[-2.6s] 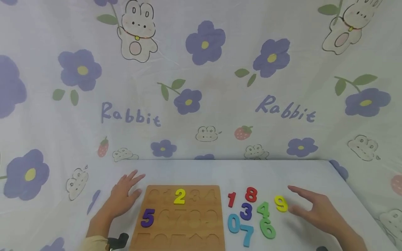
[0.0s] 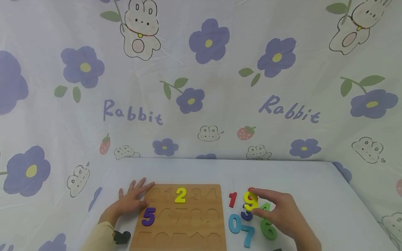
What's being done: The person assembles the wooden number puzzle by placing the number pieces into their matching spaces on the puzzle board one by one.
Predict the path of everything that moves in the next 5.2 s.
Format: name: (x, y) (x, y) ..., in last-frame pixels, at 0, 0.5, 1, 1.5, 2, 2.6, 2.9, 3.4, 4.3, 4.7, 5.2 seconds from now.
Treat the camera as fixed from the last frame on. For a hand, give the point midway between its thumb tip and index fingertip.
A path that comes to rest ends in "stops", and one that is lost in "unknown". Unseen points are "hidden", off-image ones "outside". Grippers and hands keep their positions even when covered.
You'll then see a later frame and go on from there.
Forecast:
yellow number 9 piece: (251, 201) (225, 205) (215, 214) (213, 216) stops
right hand: (248, 193) (225, 197) (216, 205) (213, 208) (213, 209) (219, 204) (232, 202) (259, 210) (264, 219) stops

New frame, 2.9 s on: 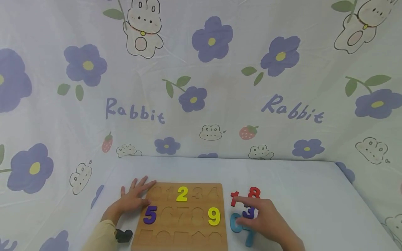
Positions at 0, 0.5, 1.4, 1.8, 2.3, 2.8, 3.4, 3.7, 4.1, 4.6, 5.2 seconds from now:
green number 6 piece: (271, 230) (271, 230) (270, 229) (269, 228) (270, 229) (261, 224) (223, 203) (200, 200) (179, 202) (168, 210) (166, 215)
right hand: (234, 202) (261, 210) (266, 219) (264, 219) (264, 220) (258, 213) (222, 193) (202, 191) (182, 193) (171, 201) (169, 207)

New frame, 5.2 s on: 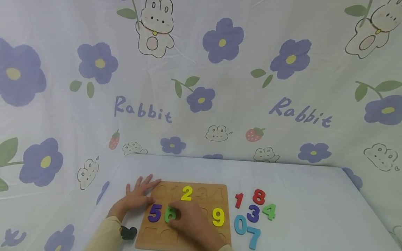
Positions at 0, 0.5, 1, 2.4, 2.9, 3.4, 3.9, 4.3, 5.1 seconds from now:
green number 4 piece: (269, 211) (269, 211) (269, 211) (269, 211) (269, 211) (269, 211) (269, 203) (255, 192) (223, 187)
right hand: (174, 206) (176, 205) (194, 198) (269, 199) (266, 201) (265, 203) (266, 195) (254, 186) (225, 181)

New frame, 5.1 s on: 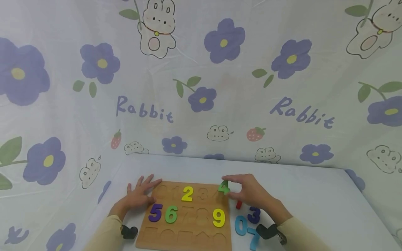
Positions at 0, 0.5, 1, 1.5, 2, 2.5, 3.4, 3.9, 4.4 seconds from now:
green number 4 piece: (224, 188) (218, 196) stops
right hand: (225, 181) (219, 188) (218, 189) (226, 188) (248, 202) (257, 217) (250, 227) stops

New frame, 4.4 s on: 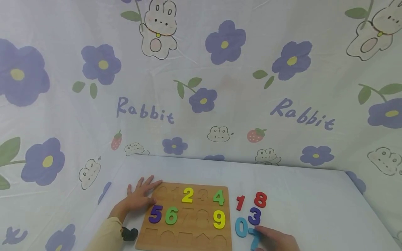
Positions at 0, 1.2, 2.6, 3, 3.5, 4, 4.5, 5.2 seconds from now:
light blue number 7 piece: (255, 238) (219, 205) (187, 216) stops
right hand: (250, 228) (220, 198) (189, 208) (189, 207) (200, 204) (232, 203) (263, 199) (262, 193)

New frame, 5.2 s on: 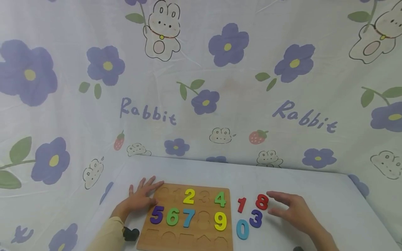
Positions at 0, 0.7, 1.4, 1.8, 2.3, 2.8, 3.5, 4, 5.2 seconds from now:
red number 8 piece: (262, 202) (262, 201) (254, 200) (234, 206) (211, 213) (204, 218) stops
right hand: (263, 195) (259, 194) (252, 193) (232, 198) (212, 203) (205, 210) (206, 210) (228, 203) (258, 205)

